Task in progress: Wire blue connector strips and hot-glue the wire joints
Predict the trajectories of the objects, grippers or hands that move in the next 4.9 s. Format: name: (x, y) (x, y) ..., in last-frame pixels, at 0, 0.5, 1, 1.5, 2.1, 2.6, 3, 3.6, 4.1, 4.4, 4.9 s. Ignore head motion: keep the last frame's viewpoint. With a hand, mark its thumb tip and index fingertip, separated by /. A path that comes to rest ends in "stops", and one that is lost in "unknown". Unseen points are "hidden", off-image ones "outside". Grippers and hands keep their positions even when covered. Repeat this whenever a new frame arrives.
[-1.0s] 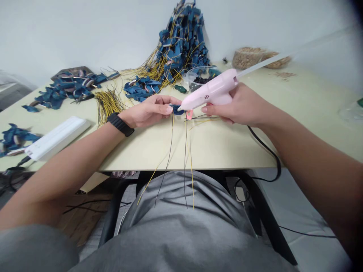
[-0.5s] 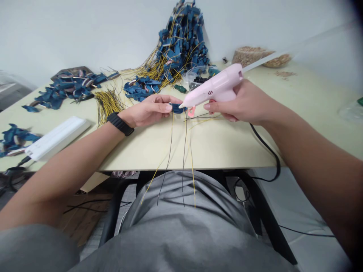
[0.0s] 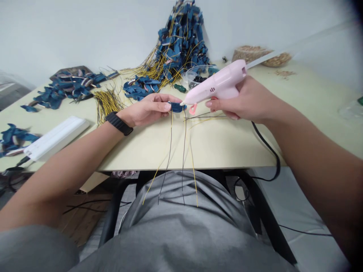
pink hot glue gun: (221, 82) (225, 77) (216, 88) (234, 70) (335, 26) (303, 83) (306, 81) stops
blue connector strip with wires: (178, 107) (179, 107) (178, 108) (179, 106) (172, 97) (163, 96) (161, 95) (153, 89) (125, 66) (132, 72) (127, 67)
blue connector strip with wires: hidden hidden hidden hidden (258, 109) (258, 109) (258, 109) (252, 108) (243, 113) (248, 114) (187, 100)
left hand: (174, 106)/(180, 104) (176, 104)/(180, 104) (177, 105)/(182, 105) (176, 104)/(181, 104) (164, 93)/(175, 95) (148, 91)/(168, 92) (149, 91)/(168, 91) (134, 79)/(160, 83) (98, 50)/(142, 60) (107, 55)/(148, 66) (89, 54)/(144, 60)
right hand: (202, 107)/(213, 107) (199, 105)/(211, 101) (198, 113)/(213, 111) (204, 101)/(219, 98) (289, 60)/(291, 58) (280, 104)/(285, 105) unknown

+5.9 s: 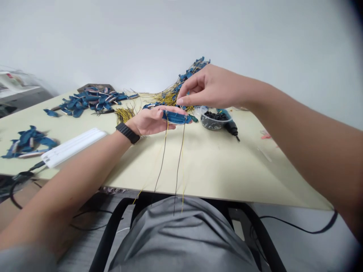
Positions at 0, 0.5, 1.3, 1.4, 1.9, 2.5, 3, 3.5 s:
blue connector strip with wires: (176, 118) (178, 121) (189, 116) (196, 110) (229, 115) (257, 152) (255, 152) (256, 148)
left hand: (163, 110)/(182, 114) (166, 114)/(181, 115) (170, 100)/(176, 118) (171, 92)/(180, 113) (180, 97)/(172, 108) (232, 150)/(226, 142) (264, 164)/(254, 143) (263, 160)/(258, 141)
right hand: (177, 109)/(183, 109) (176, 117)/(182, 120) (193, 113)/(196, 115) (192, 111)/(195, 110) (230, 112)/(231, 113) (259, 148)/(263, 153) (259, 148)/(263, 149) (268, 141)/(271, 145)

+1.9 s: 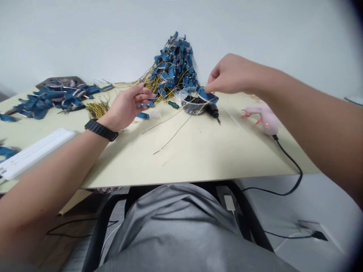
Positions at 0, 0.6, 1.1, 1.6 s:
blue connector strip with wires: (207, 96) (237, 130) (236, 131) (237, 127)
left hand: (149, 80)/(146, 95) (212, 132)/(207, 125) (243, 141)/(234, 123) (243, 137)/(238, 120)
right hand: (208, 93)/(208, 93) (239, 127)/(242, 130) (239, 126)/(242, 127) (247, 119)/(249, 122)

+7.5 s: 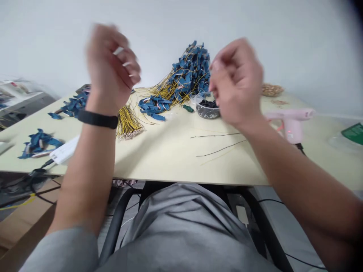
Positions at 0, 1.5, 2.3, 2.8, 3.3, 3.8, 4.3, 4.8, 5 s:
blue connector strip: (158, 117) (175, 122) stops
yellow and black wire pair: hidden hidden hidden hidden (132, 122) (151, 143) (151, 145) (161, 149) (161, 149)
left hand: (152, 60)/(151, 74) (154, 123)/(154, 124) (156, 113)/(158, 113) (170, 98)/(168, 95) (144, 56)/(148, 60) (173, 118)/(170, 117) (173, 121)/(172, 121) (174, 123)/(170, 118) (173, 122)/(170, 117)
right hand: (203, 72)/(198, 65) (181, 123)/(178, 123) (183, 126)/(185, 126) (183, 124)/(180, 119) (183, 123)/(179, 121) (184, 123)/(181, 122) (185, 122)/(182, 125) (182, 123)/(180, 124) (181, 123)/(179, 125)

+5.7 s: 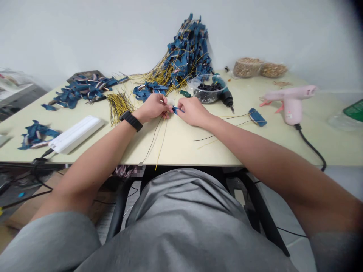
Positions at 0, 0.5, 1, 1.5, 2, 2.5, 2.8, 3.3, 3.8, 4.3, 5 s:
blue connector strip: (175, 110) (175, 110) (176, 110) (177, 110) (176, 110) (177, 110) (176, 110) (177, 104) (184, 101) stops
yellow and black wire pair: (159, 138) (159, 137) (158, 137) (156, 136) (155, 137) (155, 137) (154, 136) (160, 134) (163, 133) stops
left hand: (172, 108)/(166, 102) (171, 108)/(165, 101) (173, 109)/(166, 102) (173, 111)/(166, 103) (172, 110)/(169, 106) (172, 110)/(169, 107) (172, 109)/(171, 107) (174, 100)/(173, 107) (185, 95)/(181, 101) (183, 98)/(181, 99) (183, 95)/(181, 107)
right hand: (179, 110)/(177, 112) (180, 110)/(174, 105) (179, 110)/(174, 104) (179, 110)/(173, 105) (179, 110)/(172, 106) (179, 110)/(173, 106) (179, 110)/(173, 103) (179, 104)/(174, 97) (174, 82)/(179, 98) (179, 85)/(183, 100) (175, 82)/(182, 104)

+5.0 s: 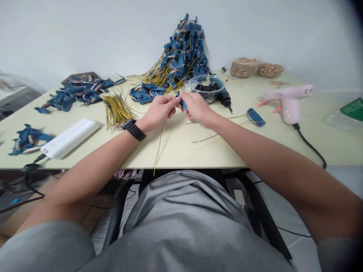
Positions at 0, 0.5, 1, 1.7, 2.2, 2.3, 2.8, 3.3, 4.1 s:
blue connector strip: (183, 104) (184, 103) (185, 100) (182, 93) (187, 99) (187, 99) (182, 94) (183, 96) (187, 93)
left hand: (180, 97)/(179, 108) (180, 96)/(178, 108) (189, 91)/(176, 109) (189, 94)/(176, 109) (190, 92)/(178, 110) (190, 92)/(178, 110) (186, 88)/(177, 105) (187, 95)/(176, 107) (182, 122)/(173, 129)
right hand: (172, 83)/(179, 105) (175, 83)/(180, 104) (172, 73)/(181, 102) (182, 84)/(186, 101) (176, 82)/(186, 101) (176, 82)/(185, 101) (177, 98)/(180, 93) (176, 96)/(179, 92) (179, 93)/(183, 90)

